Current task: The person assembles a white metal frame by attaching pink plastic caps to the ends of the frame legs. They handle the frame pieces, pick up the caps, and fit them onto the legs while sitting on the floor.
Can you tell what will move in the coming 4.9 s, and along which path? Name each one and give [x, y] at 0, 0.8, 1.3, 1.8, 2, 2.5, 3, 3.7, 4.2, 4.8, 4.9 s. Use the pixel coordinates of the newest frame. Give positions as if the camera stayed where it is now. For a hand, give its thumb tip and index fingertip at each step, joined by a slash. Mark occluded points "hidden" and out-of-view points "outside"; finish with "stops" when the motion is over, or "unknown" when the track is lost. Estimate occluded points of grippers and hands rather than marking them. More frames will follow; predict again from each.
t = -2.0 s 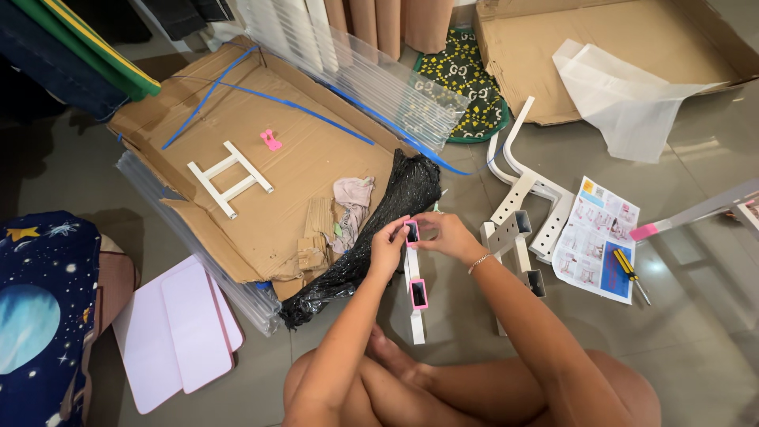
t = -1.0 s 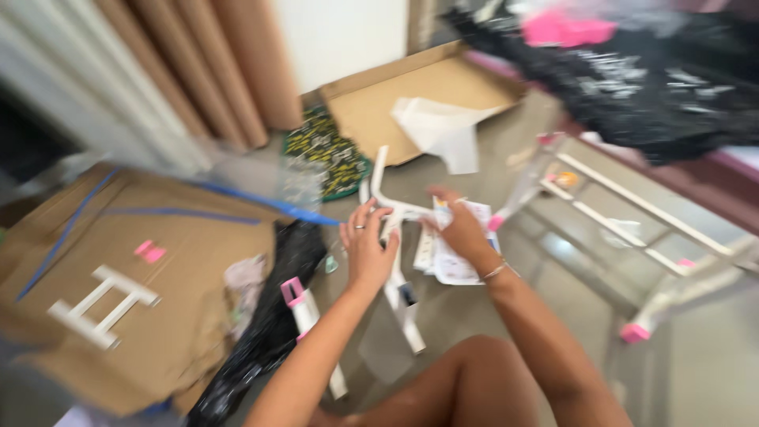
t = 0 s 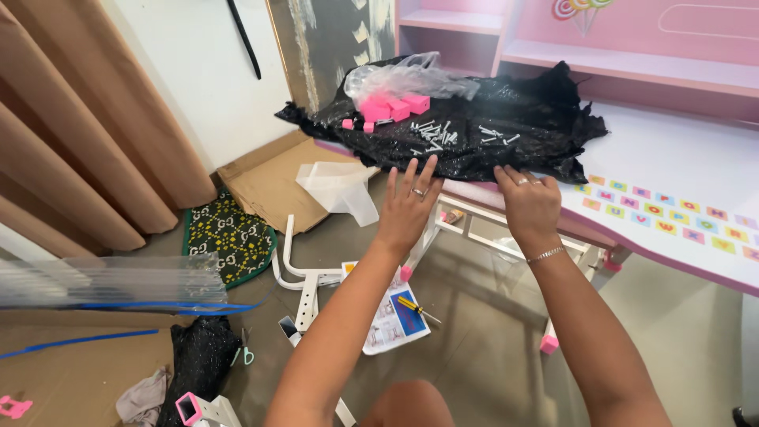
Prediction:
clear plastic bag: [406, 81] [406, 81] [406, 81] [406, 81] [406, 81] [382, 72] [397, 67] [469, 64] [503, 70] [541, 68] [520, 74]
left hand: [428, 199]/[440, 179] [391, 166]/[383, 152] [352, 137]/[357, 121] [341, 120]/[346, 116] [346, 124]/[358, 122] [352, 136]/[356, 115] [355, 107]/[359, 90] [444, 126]/[425, 64] [471, 136]/[455, 106] [472, 147]/[481, 121] [467, 137]/[475, 127]
right hand: [504, 182]/[500, 171] [500, 224]/[506, 176] [397, 148]/[396, 139] [396, 149]/[396, 138] [389, 132]/[383, 126] [383, 116]/[372, 103] [402, 102]/[399, 95] [492, 23]/[495, 32] [568, 13]/outside [519, 101]/[532, 65] [508, 127]/[501, 112]

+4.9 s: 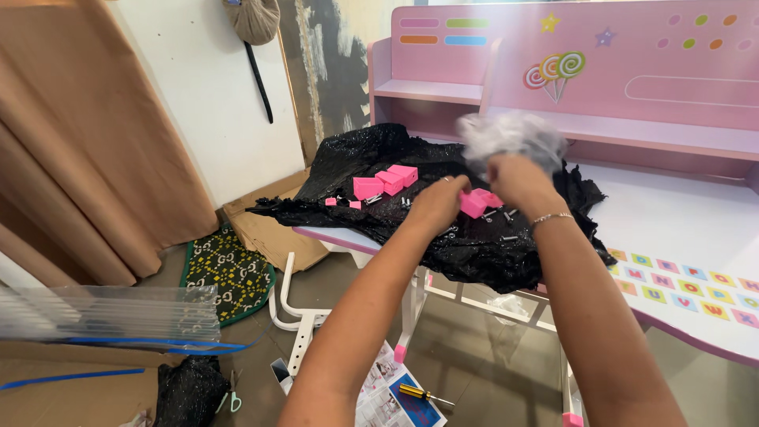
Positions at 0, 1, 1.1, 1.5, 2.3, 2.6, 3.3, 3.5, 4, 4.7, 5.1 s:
white metal frame leg with two sockets: [283, 376] [283, 376] [283, 376] [283, 376] outside outside outside outside outside stops
pink rectangular plastic cap: [474, 204] [466, 170] [436, 198] [282, 419] [309, 426] outside [316, 421] [315, 419] [311, 420] [308, 424] outside
pink rectangular plastic cap: hidden [464, 200] [436, 228] outside hidden hidden [328, 410] [326, 410] [329, 410] hidden hidden
clear plastic bag: [510, 140] [461, 154] [461, 154] [461, 154] [461, 154] hidden hidden hidden hidden hidden hidden
left hand: [459, 199]/[467, 190] [444, 200]/[436, 161] [424, 239]/[414, 190] [274, 419]/[277, 398] [313, 414]/[305, 408] [309, 417]/[303, 413] [310, 411]/[312, 413] [310, 413]/[313, 411] outside/[299, 409] outside/[299, 416] outside
right hand: [498, 190]/[492, 175] [464, 175]/[451, 171] [433, 210]/[416, 199] outside/[274, 411] outside/[295, 415] outside/[297, 414] outside/[300, 409] outside/[296, 409] outside/[299, 407] outside/[297, 414] outside/[298, 415]

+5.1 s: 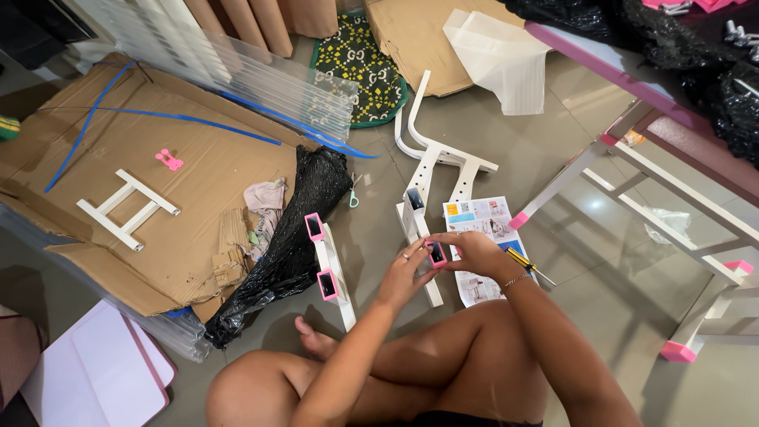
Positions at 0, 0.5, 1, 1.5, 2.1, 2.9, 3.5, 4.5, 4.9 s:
white metal frame leg with two sockets: [421, 255] [420, 254] [422, 252] [423, 250] [423, 252] [421, 244] [418, 232] stops

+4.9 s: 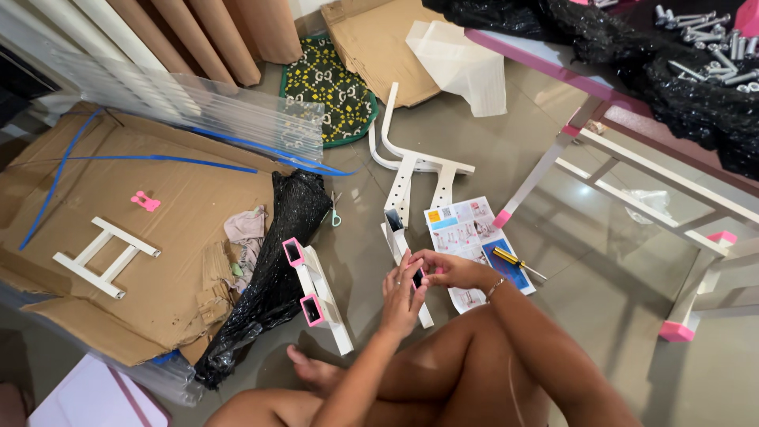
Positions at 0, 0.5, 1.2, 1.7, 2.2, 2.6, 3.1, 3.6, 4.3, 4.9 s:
white metal frame leg with two sockets: [401, 254] [401, 258] [391, 281] [380, 285] [387, 293] stops
pink rectangular plastic cap: [419, 278] [419, 279] [402, 308] [393, 308] stops
pink rectangular plastic cap: [438, 270] [443, 261] [429, 265] [408, 257] [392, 242] [383, 246] [375, 245] stops
left hand: [425, 286]/[420, 261] [428, 289]/[421, 263] [411, 319]/[401, 281] [409, 318]/[392, 282] [379, 274]/[359, 251] [383, 261]/[368, 235] [389, 258]/[372, 225] [381, 260]/[364, 230] [383, 255]/[364, 232] [380, 252]/[367, 227]
right hand: [422, 280]/[409, 265] [429, 272]/[423, 257] [424, 266]/[421, 254] [406, 254]/[402, 242] [402, 236]/[401, 233] [395, 246]/[398, 242] [387, 264]/[381, 248] [380, 263]/[373, 254] stops

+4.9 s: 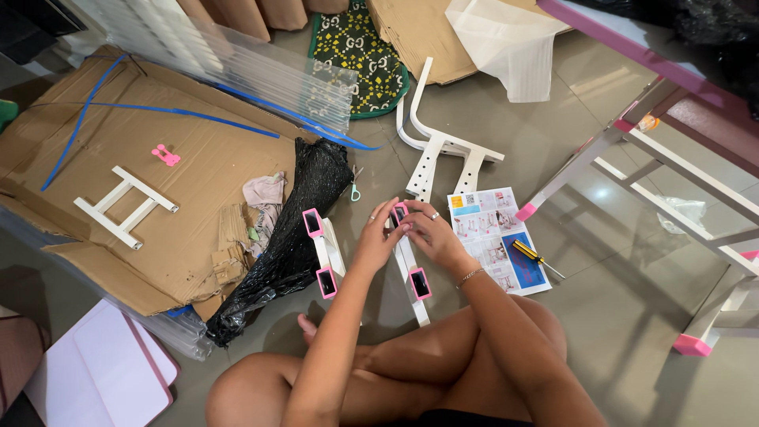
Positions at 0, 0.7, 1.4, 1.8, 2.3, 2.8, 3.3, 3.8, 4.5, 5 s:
pink rectangular plastic cap: [400, 215] [400, 222] [393, 217] [402, 224] [409, 239] [412, 223] stops
left hand: [407, 227]/[396, 201] [405, 234]/[392, 206] [402, 230]/[383, 201] [412, 244]/[391, 209] [412, 248]/[397, 218] [411, 249]/[386, 210] [411, 244]/[394, 208] stops
right hand: [408, 233]/[404, 225] [407, 240]/[401, 207] [408, 236]/[404, 207] [419, 227]/[411, 216] [422, 229]/[410, 228] [412, 242]/[409, 206] [414, 239]/[401, 205] [408, 234]/[398, 206] [405, 237]/[395, 212] [410, 239]/[401, 206]

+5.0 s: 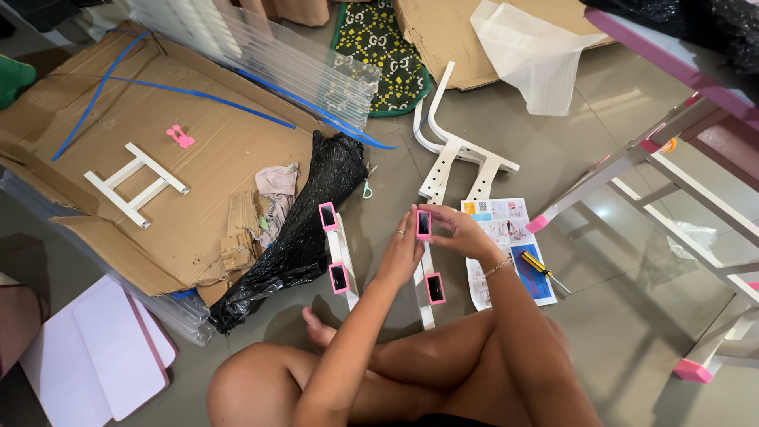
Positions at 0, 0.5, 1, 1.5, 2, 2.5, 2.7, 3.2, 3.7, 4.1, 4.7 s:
left hand: [421, 242]/[412, 203] [427, 243]/[414, 204] [421, 237]/[422, 229] [417, 234]/[414, 232] [414, 220]/[415, 210] [418, 218]/[417, 213] [420, 217]/[419, 214] [419, 219]/[420, 213] [418, 222]/[425, 215] [416, 223]/[423, 214] [444, 215]/[440, 202]
right hand: [426, 240]/[419, 207] [431, 240]/[420, 204] [433, 240]/[419, 206] [430, 241]/[415, 209] [427, 239]/[419, 204] [429, 225]/[429, 205] [426, 217]/[423, 214] [428, 216]/[424, 213] [429, 219]/[421, 210] [426, 219]/[420, 210] [479, 210]/[474, 199]

